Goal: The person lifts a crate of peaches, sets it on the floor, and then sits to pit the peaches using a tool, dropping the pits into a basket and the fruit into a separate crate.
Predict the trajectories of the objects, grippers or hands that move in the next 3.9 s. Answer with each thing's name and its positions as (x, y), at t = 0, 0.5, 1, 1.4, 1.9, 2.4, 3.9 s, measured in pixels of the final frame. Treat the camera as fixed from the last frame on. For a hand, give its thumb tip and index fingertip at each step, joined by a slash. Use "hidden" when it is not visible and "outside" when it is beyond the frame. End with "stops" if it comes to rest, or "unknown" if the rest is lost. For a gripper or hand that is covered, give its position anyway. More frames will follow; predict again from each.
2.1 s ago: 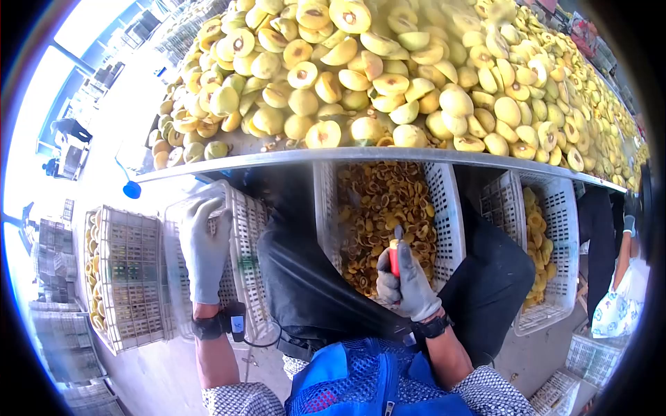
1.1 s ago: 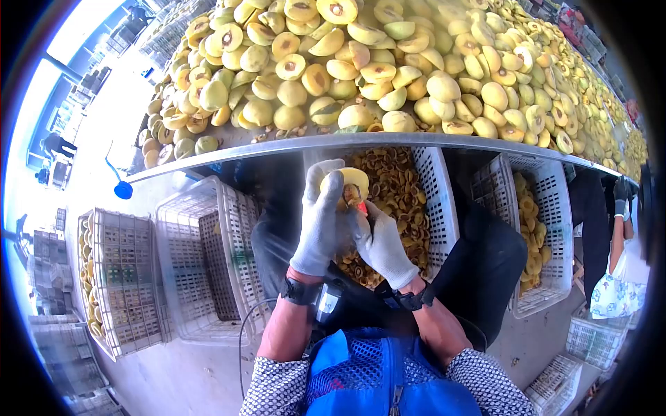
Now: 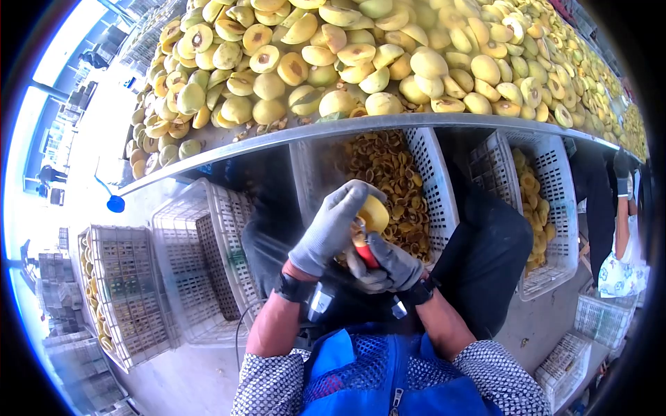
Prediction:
red-handled pitting tool: (362, 245) (365, 216) (382, 216) (354, 200) (362, 205) (360, 214) (387, 234)
yellow peach half: (268, 112) (268, 112) (264, 102) (333, 182) (343, 186) (346, 194) (208, 260)
left hand: (363, 185)/(379, 199) (248, 130)/(242, 112) (271, 98)/(267, 87) (300, 163)/(335, 155) (335, 177)/(333, 174) (357, 179)/(364, 177) (230, 248)/(225, 249)
right hand: (377, 234)/(362, 269) (372, 206)/(356, 235) (389, 210)/(366, 234) (347, 208)/(340, 216) (353, 211)/(345, 217) (350, 222)/(343, 226) (389, 220)/(375, 245)

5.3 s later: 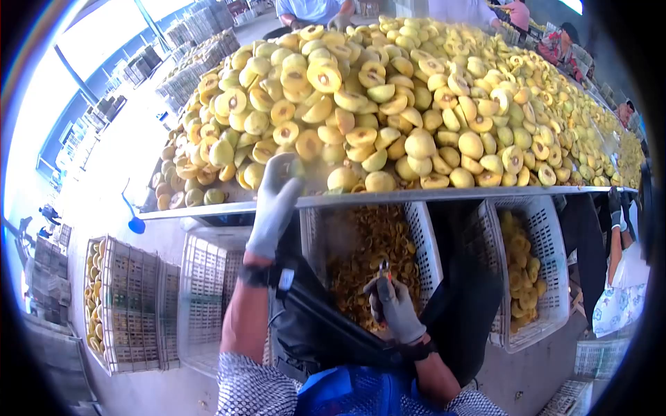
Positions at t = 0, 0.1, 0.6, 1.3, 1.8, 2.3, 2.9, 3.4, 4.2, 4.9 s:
red-handled pitting tool: (384, 279) (379, 271) (355, 265) (361, 269) (363, 268) (355, 289) (385, 274) (361, 283) (352, 259) (346, 278)
yellow peach half: (290, 168) (310, 210) (350, 250) (359, 255) (360, 256) (362, 265) (248, 254) hidden hidden hidden
yellow peach half: (255, 175) (255, 175) (255, 175) (255, 175) (255, 175) (255, 175) (255, 175) (250, 170) (343, 242) (348, 253)
left hand: (306, 182)/(300, 157) (311, 217)/(306, 189) (338, 229)/(352, 235) (352, 241)/(360, 244) (355, 241)/(363, 245) (362, 245)/(368, 259) (261, 252)/(251, 239) (262, 176)/(241, 158) (327, 235)/(336, 225) (353, 240)/(357, 244)
right hand: (381, 278)/(369, 291) (373, 276)/(362, 287) (343, 269)/(343, 272) (352, 274)/(347, 287) (355, 271)/(347, 282) (357, 274)/(347, 294) (395, 266)/(373, 284) (362, 277)/(350, 297) (344, 264)/(339, 268) (354, 266)/(336, 293)

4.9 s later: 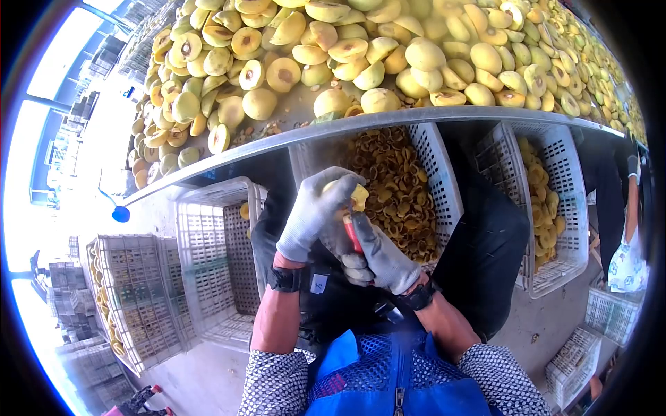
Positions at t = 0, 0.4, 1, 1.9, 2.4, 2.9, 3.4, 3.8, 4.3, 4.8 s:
red-handled pitting tool: (351, 229) (350, 241) (369, 255) (379, 224) (353, 196) (358, 210) (351, 241) (357, 248) (384, 249) (377, 220)
yellow peach half: (350, 194) (354, 209) (375, 223) hidden hidden hidden hidden hidden hidden hidden
yellow peach half: (259, 103) (259, 103) (259, 103) (260, 102) (330, 188) (348, 191) (357, 207) (368, 214) (284, 219) hidden
left hand: (354, 179)/(360, 182) (352, 191)/(371, 193) (351, 198)/(392, 205) (274, 107)/(259, 88) (295, 169)/(328, 160) (338, 167)/(352, 173) (352, 187)/(371, 198) (355, 202)/(381, 209) (256, 199)/(267, 197) (341, 104)/(334, 79)
right hand: (359, 213)/(341, 249) (362, 220)/(343, 263) (371, 253)/(350, 268) (389, 213)/(367, 239) (346, 207)/(337, 216) (353, 215)/(348, 231) (353, 224)/(347, 263) (370, 228)/(354, 273) (400, 228)/(372, 269) (388, 206)/(366, 238)

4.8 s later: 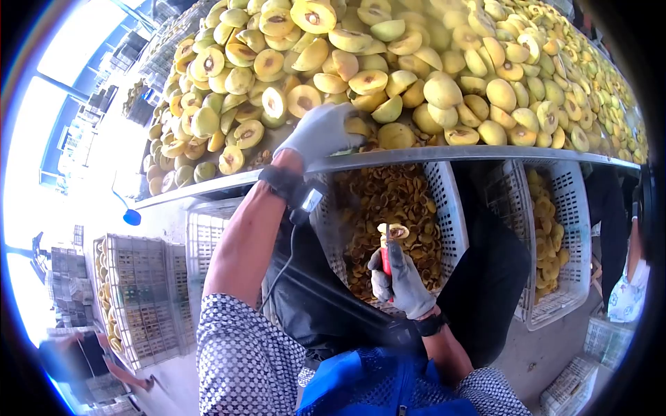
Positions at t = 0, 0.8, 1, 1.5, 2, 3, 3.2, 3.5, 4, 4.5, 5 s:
red-handled pitting tool: (385, 253) (396, 249) (368, 239) (381, 231) (381, 233) (387, 285) (391, 293) (379, 301) (400, 247) (413, 253) (415, 261)
yellow peach half: (356, 127) (318, 132) (350, 207) (369, 216) (379, 214) (403, 264) (410, 263) (388, 264) hidden hidden hidden
yellow peach half: (395, 136) (395, 136) (395, 136) (395, 136) (395, 136) (395, 136) (395, 136) (395, 136) (395, 136) (388, 126) (378, 127)
left hand: (358, 137)/(353, 111) (317, 130)/(321, 110) (319, 194)/(356, 175) (355, 200)/(376, 200) (374, 199)/(383, 204) (415, 251)/(413, 255) (406, 246)/(422, 252) (364, 235)/(403, 251) (302, 180)/(290, 154) (395, 137)/(396, 121) (298, 145)/(287, 126)
right hand: (396, 241)/(372, 269) (410, 240)/(380, 262) (384, 225)/(363, 248) (372, 239)/(371, 246) (377, 236)/(371, 250) (399, 272)/(375, 299) (411, 279)/(380, 310) (387, 300)/(368, 312) (410, 234)/(384, 259) (419, 246)/(397, 266) (418, 255)/(397, 272)

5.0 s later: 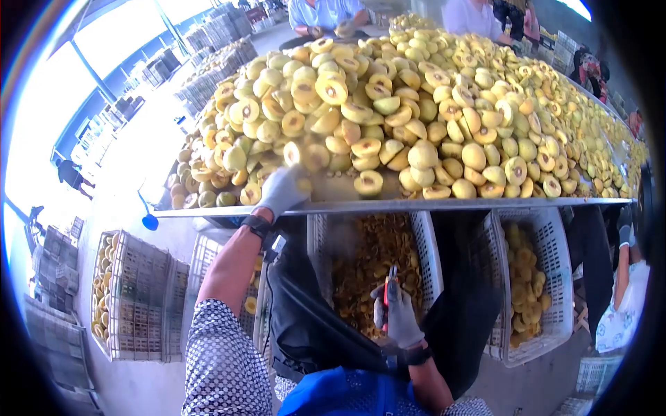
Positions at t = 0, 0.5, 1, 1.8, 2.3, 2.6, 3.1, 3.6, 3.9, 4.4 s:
red-handled pitting tool: (389, 288) (350, 255) (360, 264) (361, 271) (359, 274) (373, 273) (387, 288) (380, 305) (382, 298) (388, 290)
yellow peach half: (303, 185) (332, 245) (351, 250) (361, 257) (360, 259) (371, 257) (396, 267) (394, 284) (324, 272) hidden
left hand: (307, 191)/(301, 175) (307, 225)/(330, 228) (341, 238)/(350, 232) (359, 245)/(364, 243) (356, 248)/(360, 247) (363, 245)/(368, 242) (403, 254)/(403, 258) (403, 271)/(404, 282) (320, 250)/(326, 254) (382, 185)/(366, 174)
right hand: (392, 282)/(374, 297) (344, 262)/(340, 274) (354, 271)/(351, 280) (357, 272)/(348, 285) (352, 277)/(345, 292) (367, 275)/(358, 280) (398, 275)/(375, 298) (395, 293)/(370, 321) (401, 292)/(372, 317) (394, 274)/(378, 285)

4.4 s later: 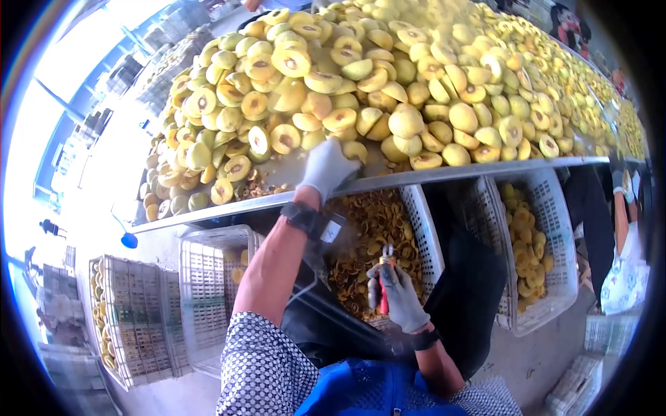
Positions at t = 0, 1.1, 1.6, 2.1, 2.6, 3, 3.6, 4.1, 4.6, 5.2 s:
red-handled pitting tool: (385, 279) (359, 249) (363, 251) (356, 272) hidden hidden hidden (367, 251) (360, 276) (356, 285)
yellow peach half: (353, 153) (352, 232) (358, 237) (360, 244) (354, 240) (358, 238) (366, 248) (363, 237) (370, 251) (357, 250)
left hand: (362, 160)/(344, 149) (336, 220)/(349, 218) (349, 220)/(358, 227) (357, 227)/(360, 235) (366, 230)/(368, 233) (368, 235)/(368, 234) (372, 226)/(375, 239) (348, 220)/(362, 223) (380, 240)/(382, 247) (341, 228)/(361, 237)
right hand: (389, 261)/(373, 274) (350, 256)/(351, 261) (353, 259)/(350, 266) (351, 265)/(344, 275) (354, 264)/(345, 276) (354, 260)/(346, 265) (357, 266)/(349, 272) (362, 255)/(354, 265) (372, 257)/(352, 291) (358, 274)/(348, 297)

